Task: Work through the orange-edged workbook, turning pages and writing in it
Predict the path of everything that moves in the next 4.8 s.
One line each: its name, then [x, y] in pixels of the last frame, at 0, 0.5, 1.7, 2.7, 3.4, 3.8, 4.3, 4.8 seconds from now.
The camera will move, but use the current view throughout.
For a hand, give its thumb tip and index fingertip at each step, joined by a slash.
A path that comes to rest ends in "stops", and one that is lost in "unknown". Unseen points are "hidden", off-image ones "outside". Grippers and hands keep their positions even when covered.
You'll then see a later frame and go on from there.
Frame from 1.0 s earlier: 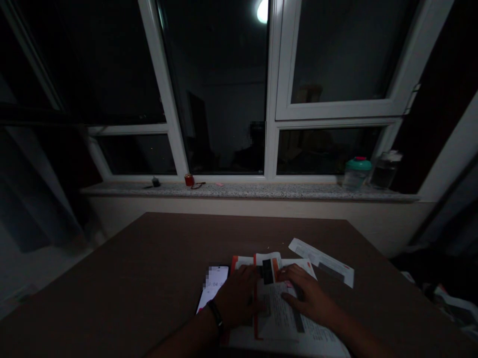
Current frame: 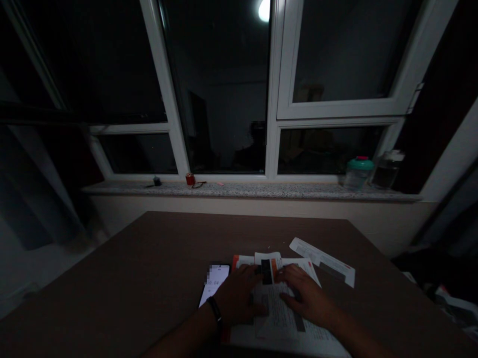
right hand: [286, 296]/[278, 287] [286, 296]/[277, 286] [289, 281]/[289, 278] [291, 279]/[290, 279] [292, 282]/[289, 281] stops

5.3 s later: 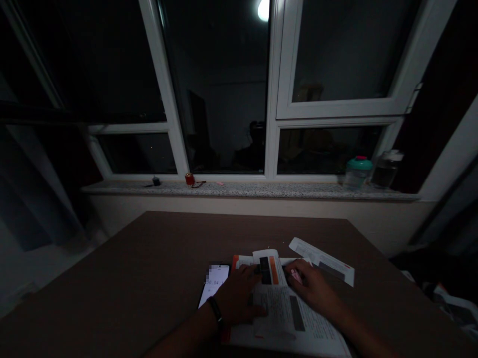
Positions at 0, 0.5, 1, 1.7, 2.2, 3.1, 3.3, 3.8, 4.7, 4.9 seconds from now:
right hand: [293, 279]/[289, 277] [290, 286]/[288, 279] [292, 295]/[289, 281] [289, 279]/[289, 280] [289, 283]/[287, 277] [288, 279]/[286, 274] [289, 282]/[287, 275] stops

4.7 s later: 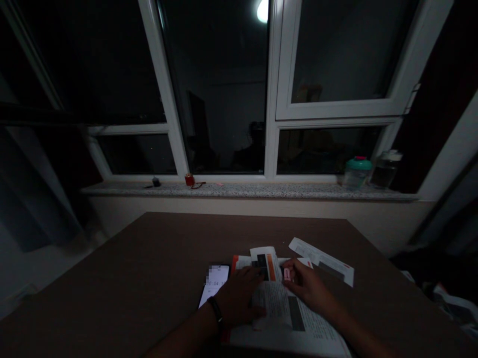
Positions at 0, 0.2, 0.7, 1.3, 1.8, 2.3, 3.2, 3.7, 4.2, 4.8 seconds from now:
loose printed page with black and orange patch: [268, 289] [268, 289] [269, 289] [268, 285] [268, 284] stops
small pink eraser-like tool: [288, 274] [289, 277] [287, 285] [288, 280] [288, 283] [289, 281] [287, 283] [286, 272] [286, 271] [287, 281]
left hand: [265, 320]/[267, 278] [265, 320]/[267, 278] [264, 316]/[267, 277] [262, 319]/[268, 280] [262, 319]/[270, 282] [263, 319]/[270, 282] [264, 310]/[275, 287] [265, 310]/[278, 289] [271, 325]/[277, 289] [272, 332]/[276, 291]
right hand: [287, 282]/[284, 272] [288, 285]/[287, 277] [288, 295]/[286, 285] [287, 287]/[285, 278] [288, 292]/[287, 284] [287, 290]/[288, 283] [288, 291]/[287, 282] [285, 281]/[285, 273] [285, 279]/[285, 272] [286, 289]/[288, 281]

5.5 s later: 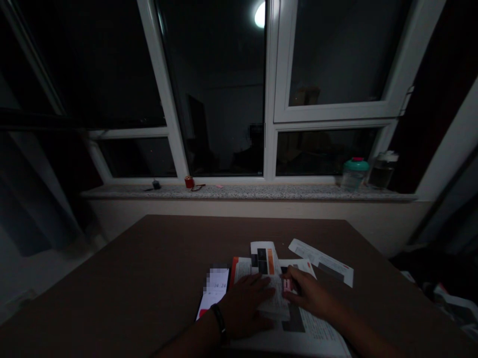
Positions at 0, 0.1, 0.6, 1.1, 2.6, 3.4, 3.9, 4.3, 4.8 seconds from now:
small pink eraser-like tool: [288, 285] [288, 287] [286, 282] [288, 292] [288, 292] [287, 281] [284, 288] [282, 283] [279, 289]
left hand: [274, 331]/[277, 293] [273, 324]/[277, 293] [265, 310]/[275, 285] [254, 301]/[273, 287] [254, 304]/[272, 288] [263, 312]/[266, 303] [266, 319]/[276, 299] stops
right hand: [287, 294]/[289, 286] [286, 296]/[289, 288] [285, 291]/[286, 282] [289, 301]/[288, 291] [289, 302]/[284, 289] [288, 285]/[287, 282] [285, 291]/[288, 295] [284, 289]/[283, 292] [284, 296]/[284, 296]

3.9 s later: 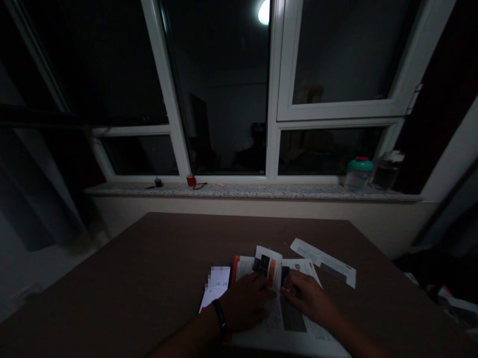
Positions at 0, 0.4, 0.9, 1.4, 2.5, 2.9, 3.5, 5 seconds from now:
loose printed page with black and orange patch: [264, 284] [264, 285] [263, 286] [263, 286] [263, 291] [261, 295] [260, 301] [259, 312]
small pink eraser-like tool: [286, 287] [283, 282] [280, 288] [285, 279] [283, 284] [286, 278] stops
right hand: [287, 291]/[290, 294] [286, 288]/[285, 292] [286, 295]/[285, 295] [287, 280]/[289, 283] [286, 287]/[286, 289] [288, 281]/[289, 283] stops

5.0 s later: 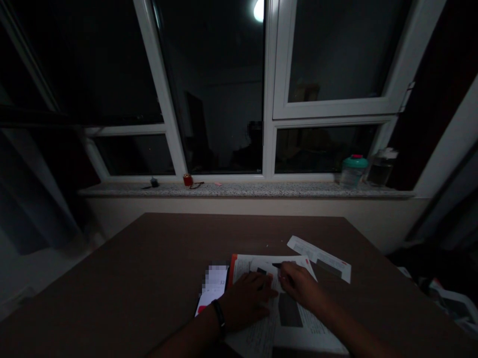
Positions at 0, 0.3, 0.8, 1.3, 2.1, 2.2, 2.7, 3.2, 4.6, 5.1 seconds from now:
loose printed page with black and orange patch: [256, 309] [256, 310] [257, 309] [257, 308] [257, 308] [257, 309] [257, 307] [258, 307] [262, 303] [264, 301]
small pink eraser-like tool: [282, 276] [284, 275] [286, 271] [285, 272] [282, 282] [282, 278] [284, 277] [286, 271] [280, 287] [280, 287]
left hand: [270, 316]/[279, 297] [269, 316]/[279, 297] [269, 318]/[279, 298] [271, 321]/[279, 292] [271, 328]/[280, 294] [271, 328]/[280, 295] [270, 324]/[279, 294] [270, 326]/[279, 295] [271, 325]/[279, 288] [267, 319]/[277, 287]
right hand: [285, 278]/[285, 283] [286, 274]/[286, 278] [287, 267]/[286, 271] [286, 271]/[288, 277] [285, 284]/[285, 288] [285, 278]/[285, 283] [285, 276]/[288, 280] [287, 271]/[287, 275] [284, 291]/[285, 292] [284, 290]/[286, 292]

